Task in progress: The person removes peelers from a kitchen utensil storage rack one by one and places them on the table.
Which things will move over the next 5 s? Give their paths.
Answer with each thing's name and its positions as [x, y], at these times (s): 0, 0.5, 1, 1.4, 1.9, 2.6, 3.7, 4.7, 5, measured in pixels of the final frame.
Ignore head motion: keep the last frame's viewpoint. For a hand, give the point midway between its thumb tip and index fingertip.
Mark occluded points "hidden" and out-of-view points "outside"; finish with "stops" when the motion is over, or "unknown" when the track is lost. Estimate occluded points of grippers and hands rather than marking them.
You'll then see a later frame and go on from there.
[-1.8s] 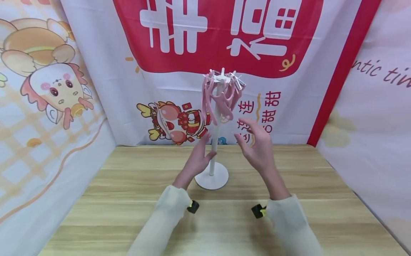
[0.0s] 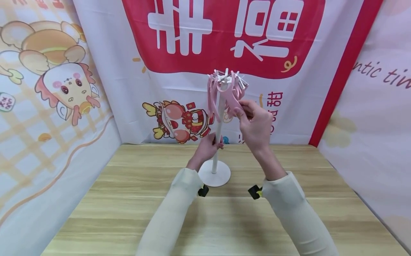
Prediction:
pink Y-shaped peeler: [231, 99] [234, 96] [239, 95] [242, 95] [246, 102] [251, 122] [257, 142] [260, 160] [260, 164]
right hand: [233, 104] [237, 101] [242, 100] [244, 99] [246, 112] [248, 131] [253, 145] [257, 159] [257, 164]

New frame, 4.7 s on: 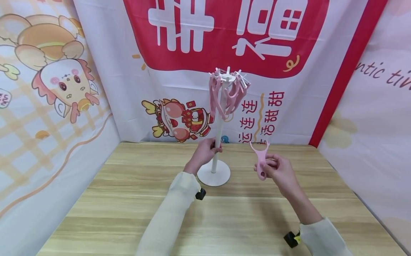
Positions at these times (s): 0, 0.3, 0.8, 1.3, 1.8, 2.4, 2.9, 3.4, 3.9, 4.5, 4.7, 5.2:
pink Y-shaped peeler: [261, 160] [261, 164] [262, 171] [262, 176] [259, 181] [255, 188] stops
right hand: [258, 160] [258, 165] [258, 171] [258, 175] [255, 179] [252, 186] [251, 189] [253, 189] [256, 182] [248, 164] [245, 156] [240, 131]

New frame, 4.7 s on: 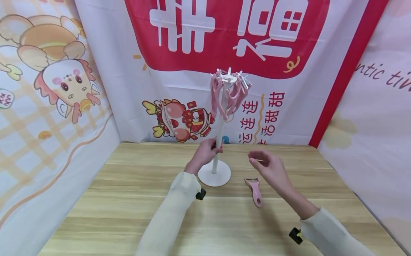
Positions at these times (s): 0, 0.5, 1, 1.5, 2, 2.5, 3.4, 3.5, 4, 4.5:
pink Y-shaped peeler: [234, 99] [234, 99] [234, 99] [233, 100] [232, 101] [235, 102] [240, 98] [240, 98] [246, 102] [252, 109]
right hand: [246, 156] [241, 131] [236, 116] [232, 103] [230, 97] [230, 97] [235, 94] [236, 95] [243, 97] [250, 104]

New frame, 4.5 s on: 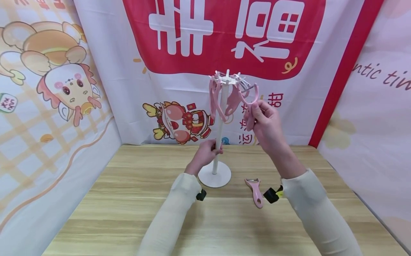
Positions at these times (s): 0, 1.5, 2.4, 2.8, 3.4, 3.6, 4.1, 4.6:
pink Y-shaped peeler: [250, 110] [255, 141] [262, 154] [266, 161] [271, 168] [273, 171] [274, 175] [274, 178]
right hand: [247, 105] [251, 138] [256, 151] [260, 158] [266, 164] [267, 166] [269, 170] [269, 176]

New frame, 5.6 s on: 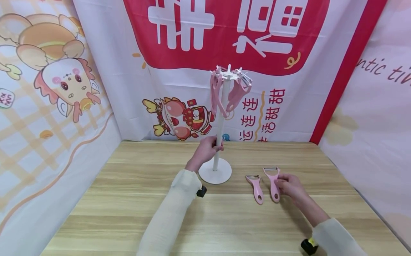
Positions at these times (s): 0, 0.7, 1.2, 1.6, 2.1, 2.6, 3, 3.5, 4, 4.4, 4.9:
right hand: [272, 180] [272, 183] [272, 185] [273, 182] [269, 170] [252, 147] [243, 117] [236, 97] [237, 92] [238, 91] [242, 88]

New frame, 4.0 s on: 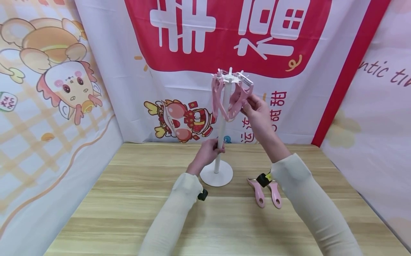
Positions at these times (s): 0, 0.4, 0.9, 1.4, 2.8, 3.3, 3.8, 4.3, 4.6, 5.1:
pink Y-shaped peeler: [242, 99] [243, 98] [247, 96] [253, 96] [263, 115] [267, 121] [269, 129] [273, 136] [275, 140] [276, 146]
right hand: [238, 95] [239, 94] [244, 91] [248, 93] [256, 114] [260, 120] [263, 129] [267, 135] [267, 139] [269, 144]

